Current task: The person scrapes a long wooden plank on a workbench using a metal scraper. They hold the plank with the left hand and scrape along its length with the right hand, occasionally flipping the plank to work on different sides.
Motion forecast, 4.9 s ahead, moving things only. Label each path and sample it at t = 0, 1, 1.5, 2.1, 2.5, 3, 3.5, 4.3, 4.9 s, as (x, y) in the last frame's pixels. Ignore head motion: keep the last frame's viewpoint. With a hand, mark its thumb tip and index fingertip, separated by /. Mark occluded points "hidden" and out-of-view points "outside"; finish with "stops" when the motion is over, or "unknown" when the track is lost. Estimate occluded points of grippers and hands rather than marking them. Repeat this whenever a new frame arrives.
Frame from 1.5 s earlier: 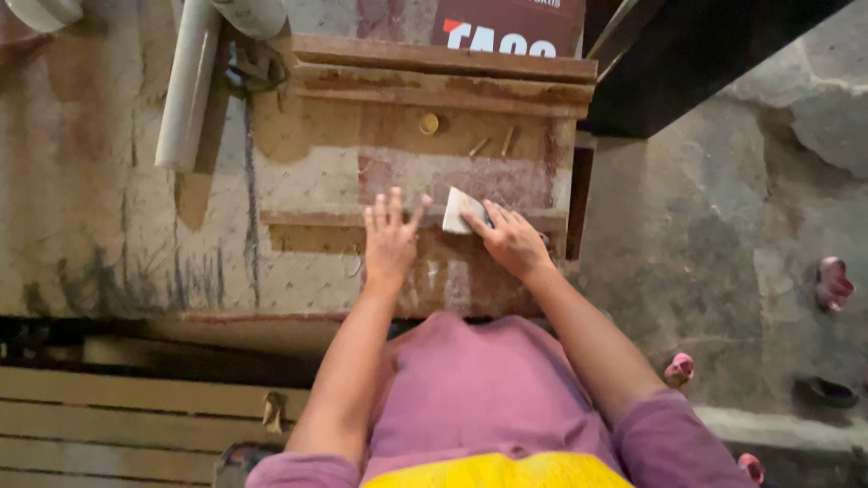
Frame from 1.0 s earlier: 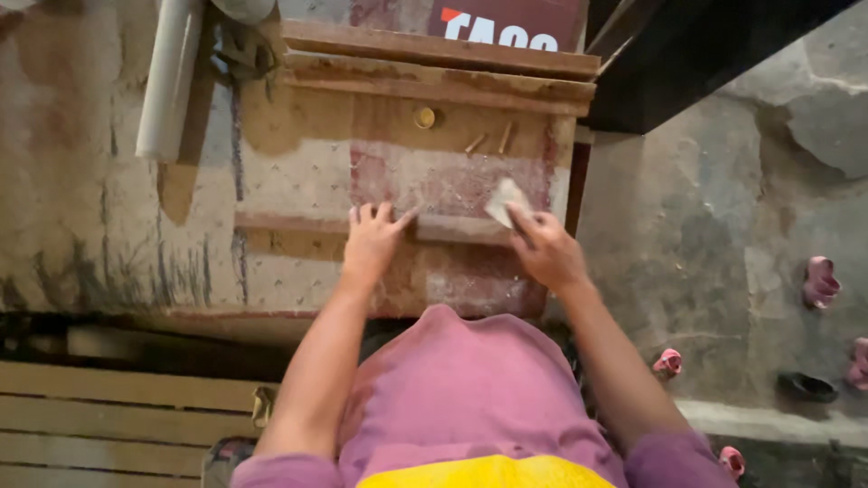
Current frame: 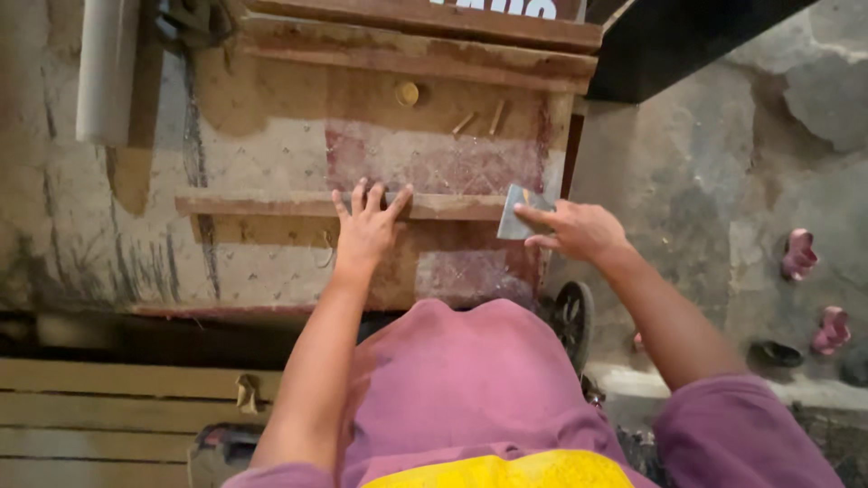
long wooden plank: (359, 205) (354, 207) (349, 206) (356, 204) (356, 205) (380, 222) stops
metal scraper: (522, 214) (533, 228) (495, 224) (480, 222) (487, 220) (492, 224) (487, 232) (494, 230) (485, 201)
left hand: (403, 228)/(409, 187) (394, 229)/(395, 192) (393, 227)/(393, 192) (395, 217)/(394, 189) (396, 225)/(395, 191) (414, 232)/(407, 201) (414, 228)/(440, 197) (414, 223)/(439, 195) (419, 221)/(438, 193)
right hand: (532, 246)/(519, 210) (541, 257)/(525, 215) (498, 251)/(490, 205) (484, 249)/(483, 203) (471, 243)/(494, 196) (479, 250)/(491, 215) (468, 251)/(485, 215) (475, 247)/(494, 220) (465, 230)/(482, 204)

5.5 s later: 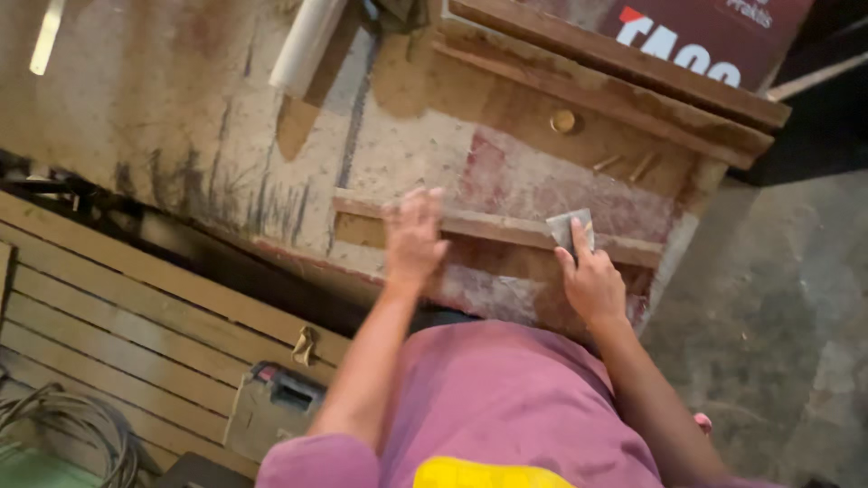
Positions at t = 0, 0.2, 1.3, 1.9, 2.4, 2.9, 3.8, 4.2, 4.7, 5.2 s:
long wooden plank: (496, 228) (500, 227) (527, 147) (560, 233) (564, 324) (625, 242) (586, 238) (597, 239) (600, 238) (589, 236)
metal scraper: (572, 232) (555, 229) (544, 189) (660, 258) hidden hidden (523, 249) (520, 253) (504, 254) (551, 244)
left hand: (446, 243)/(439, 197) (429, 233)/(429, 206) (438, 136)/(424, 120) (488, 261)/(473, 214) (503, 430)/(496, 307) (443, 271)/(441, 229) (467, 246)/(445, 225) (463, 245)/(477, 219) (463, 241)/(468, 220) (462, 240)/(465, 216)
right hand: (556, 253)/(576, 222) (548, 259)/(576, 198) (556, 224)/(555, 178) (689, 239)/(692, 221) unknown

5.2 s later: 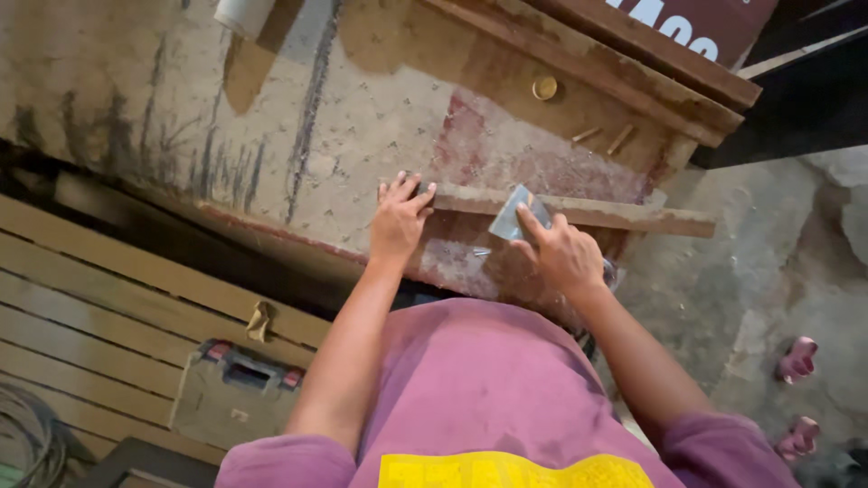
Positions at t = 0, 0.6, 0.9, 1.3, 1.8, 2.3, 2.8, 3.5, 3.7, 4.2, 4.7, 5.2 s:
metal scraper: (519, 217) (480, 188) (491, 199) (481, 191) (501, 202) (498, 194) (493, 199) (490, 193) (491, 196) (474, 189) (484, 205) (477, 197)
left hand: (430, 211)/(433, 186) (433, 211)/(437, 188) (436, 209)/(441, 189) (434, 211)/(437, 188) (430, 210)/(436, 190) (422, 208)/(437, 189) (426, 206)/(437, 184) (428, 205)/(440, 187) (430, 203)/(442, 186) (428, 201)/(436, 185) (428, 205)/(423, 177) (431, 202)/(421, 170)
right hand: (505, 242)/(512, 204) (477, 220)/(482, 187) (480, 224)/(475, 198) (478, 224)/(475, 199) (486, 223)/(476, 197) (490, 223)/(484, 199) (484, 226)/(477, 199) (479, 217)/(477, 193) (487, 223)/(475, 195) (481, 221)/(464, 192) stops

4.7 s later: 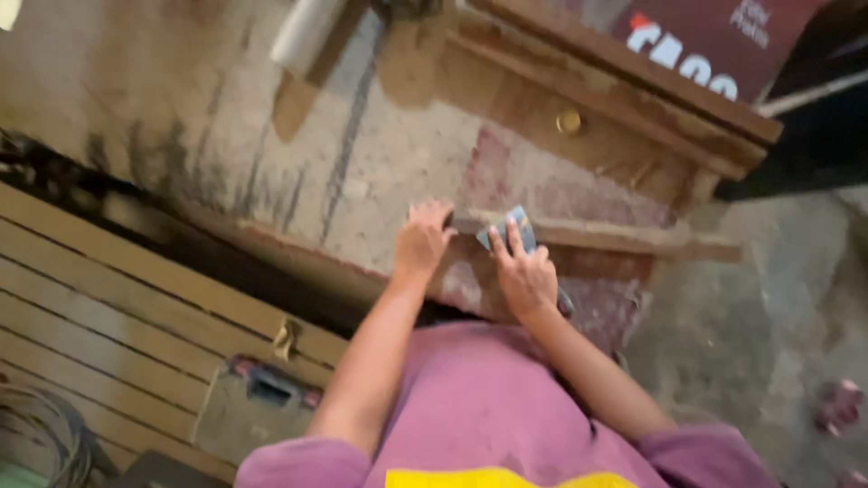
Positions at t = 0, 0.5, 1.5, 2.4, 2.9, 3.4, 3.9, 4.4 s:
metal scraper: (507, 233) (500, 225) (469, 228) (490, 250) (485, 247) (463, 247) (469, 258) (461, 252)
left hand: (452, 232)/(449, 205) (455, 229)/(447, 198) (432, 230)/(429, 203) (428, 233)/(425, 204) (433, 239)/(433, 208) (432, 252)/(433, 218) (424, 241)/(434, 220) (421, 236)/(425, 214)
right hand: (499, 254)/(489, 227) (502, 255)/(487, 223) (487, 258)/(467, 234) (480, 273)/(470, 248) (488, 246)/(509, 223) (469, 238)/(496, 240) (461, 242)/(486, 244) (456, 240)/(481, 239)

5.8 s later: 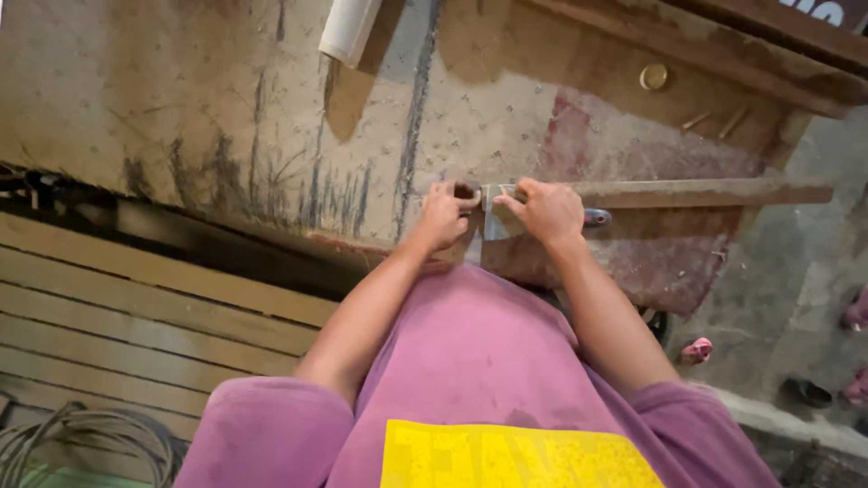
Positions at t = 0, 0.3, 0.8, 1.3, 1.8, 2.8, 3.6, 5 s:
long wooden plank: (655, 194) (654, 194) (653, 194) (652, 197) (605, 168) (613, 171) (617, 174) (606, 191)
metal scraper: (505, 213) (501, 214) (499, 213) (518, 195) (512, 157) (491, 129) (483, 141) (481, 183)
left hand: (467, 216)/(486, 195) (464, 216)/(484, 195) (464, 212)/(483, 192) (487, 217)/(488, 185) (460, 173)/(445, 144) (478, 160)/(452, 148) (467, 170)/(450, 148) (446, 191)/(437, 180)
right hand: (497, 201)/(524, 197) (493, 202)/(521, 201) (490, 202)/(515, 199) (525, 204)/(533, 162) (514, 192)/(501, 148) (493, 161)/(481, 138) (476, 171)/(468, 146) (461, 199)/(459, 172)

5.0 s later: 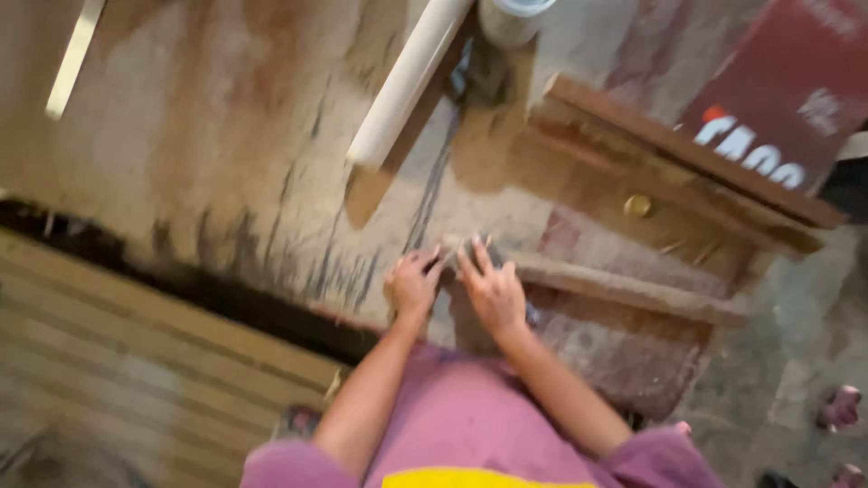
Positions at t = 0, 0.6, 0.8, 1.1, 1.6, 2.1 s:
metal scraper: (477, 259) (469, 236) (479, 254) (486, 256) (470, 234) (479, 238)

